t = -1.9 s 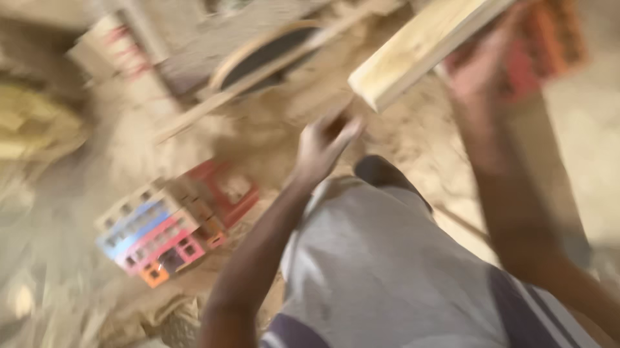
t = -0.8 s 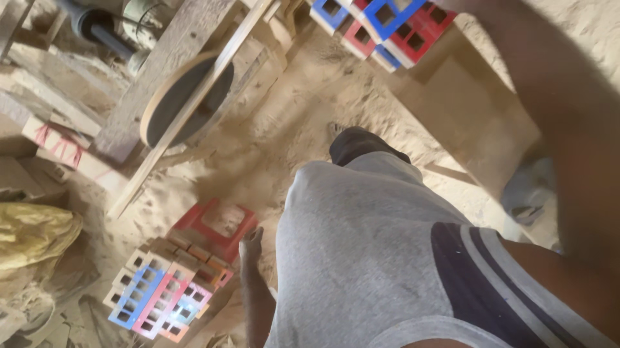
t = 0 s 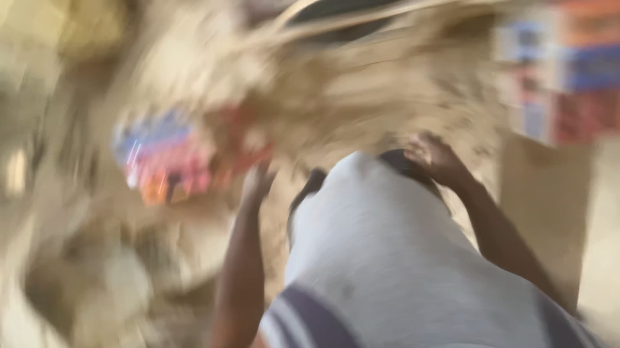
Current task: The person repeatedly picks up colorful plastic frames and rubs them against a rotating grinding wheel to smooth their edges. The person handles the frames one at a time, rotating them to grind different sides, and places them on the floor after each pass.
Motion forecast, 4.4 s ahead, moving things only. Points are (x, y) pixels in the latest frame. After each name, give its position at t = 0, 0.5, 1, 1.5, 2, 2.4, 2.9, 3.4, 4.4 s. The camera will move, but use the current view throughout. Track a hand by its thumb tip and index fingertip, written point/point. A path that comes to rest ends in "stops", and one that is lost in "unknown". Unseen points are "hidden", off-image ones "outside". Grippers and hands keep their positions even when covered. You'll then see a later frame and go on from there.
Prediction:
red frame with square holes: (167, 155) (162, 156) (178, 154) (366, 112) (356, 89) (326, 94) (335, 89) (364, 79) (292, 45)
left hand: (280, 168)/(271, 156) (212, 147)/(181, 131) (213, 146)/(192, 126) (348, 117)/(332, 98) (333, 29)/(342, 33) (300, 19)/(328, 40) (310, 23)/(332, 49) (345, 16)/(361, 45) (226, 38)/(247, 52)
right hand: (419, 146)/(421, 140) (386, 180)/(391, 171) (385, 179)/(390, 168) (365, 112)/(364, 96) (360, 34)/(359, 30) (314, 19)/(306, 24) (326, 29)/(324, 33) (364, 20)/(356, 24) (357, 13)/(336, 23)

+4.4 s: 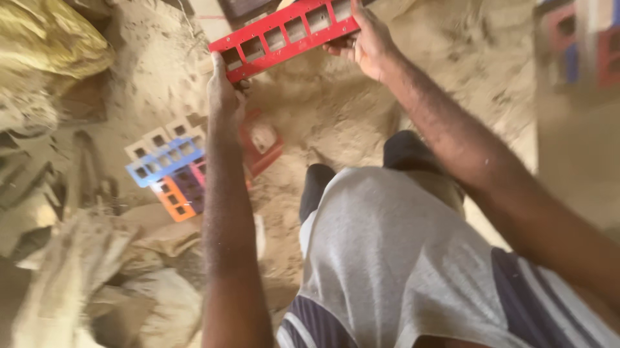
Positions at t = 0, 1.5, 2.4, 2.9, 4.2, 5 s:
red frame with square holes: (286, 37) outside (343, 75) (353, 68) (293, 35) (317, 30)
left hand: (213, 46)/(239, 55) outside outside/(337, 14) outside/(345, 17) (221, 48)/(245, 54) (248, 32)/(277, 53)
right hand: outside/(330, 2) outside (323, 6)/(313, 11) (337, 6)/(330, 10) outside/(340, 1) outside

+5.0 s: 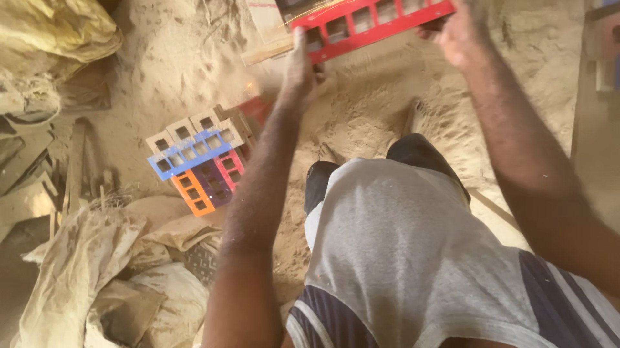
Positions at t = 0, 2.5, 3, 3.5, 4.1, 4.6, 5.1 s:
red frame with square holes: (373, 19) (380, 9) outside outside (581, 109) outside outside
left hand: (298, 18)/(324, 43) (329, 8)/(329, 13) outside (513, 48)/(500, 49) (324, 188)/(310, 178) (358, 156)/(345, 147) (353, 171)/(341, 161)

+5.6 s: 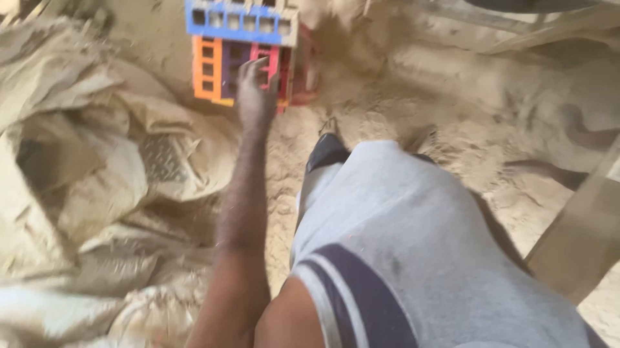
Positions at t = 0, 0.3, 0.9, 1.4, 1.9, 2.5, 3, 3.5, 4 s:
blue frame with square holes: (239, 21) (236, 19) (297, 46) (517, 87) (500, 57) (481, 56) (508, 57) (576, 82) (496, 1)
left hand: (276, 76)/(266, 60) (251, 48)/outside (310, 65)/(287, 27) (504, 83)/(486, 40) outside outside/(493, 1) outside/(516, 11) (604, 54)/(604, 22) outside
right hand: (453, 186)/(450, 180) (437, 204)/(436, 194) (456, 177)/(458, 172) (546, 77)/(555, 52) outside outside outside outside (599, 9)/(558, 3)

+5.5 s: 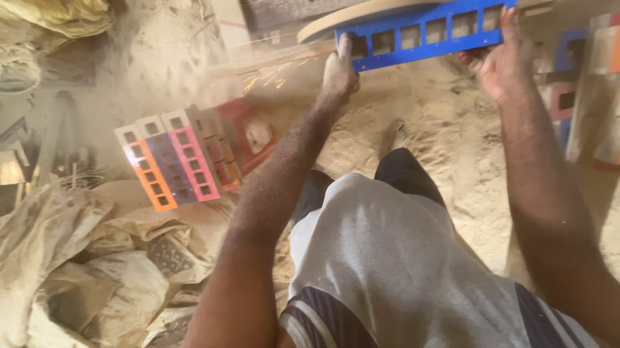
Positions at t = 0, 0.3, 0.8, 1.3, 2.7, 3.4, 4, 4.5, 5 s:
blue frame with square holes: (424, 33) (476, 41) (335, 66) (299, 62) (369, 109) (348, 108) (386, 95) (394, 93) (290, 62)
left hand: (346, 22)/(358, 45) (391, 45)/(387, 43) (259, 52)/(284, 68) (227, 51)/(255, 72) (348, 49)/(370, 55) (322, 28)/(346, 48) (369, 20)/(388, 44) (353, 79)/(317, 51) (210, 56)/(239, 66)
right hand: outside/(478, 1) (588, 10)/(550, 13) (415, 35)/(380, 35) (353, 25)/(344, 38) (375, 60)/(367, 67) (338, 46)/(330, 50) (395, 38)/(380, 45) (462, 80)/(462, 61) (355, 26)/(331, 38)

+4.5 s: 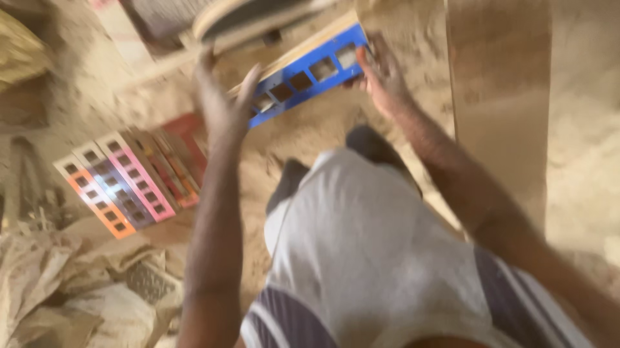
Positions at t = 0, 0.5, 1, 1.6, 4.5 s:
blue frame with square holes: (302, 77) (189, 64) (217, 56) (289, 26) (398, 18)
left hand: (255, 71)/(208, 48) (112, 72)/(146, 78) (147, 55)/(184, 69) (215, 33)/(249, 57) (322, 77)/(325, 76)
right hand: (358, 53)/(360, 35) (229, 17)/(222, 33) (259, 7)/(255, 29) outside outside

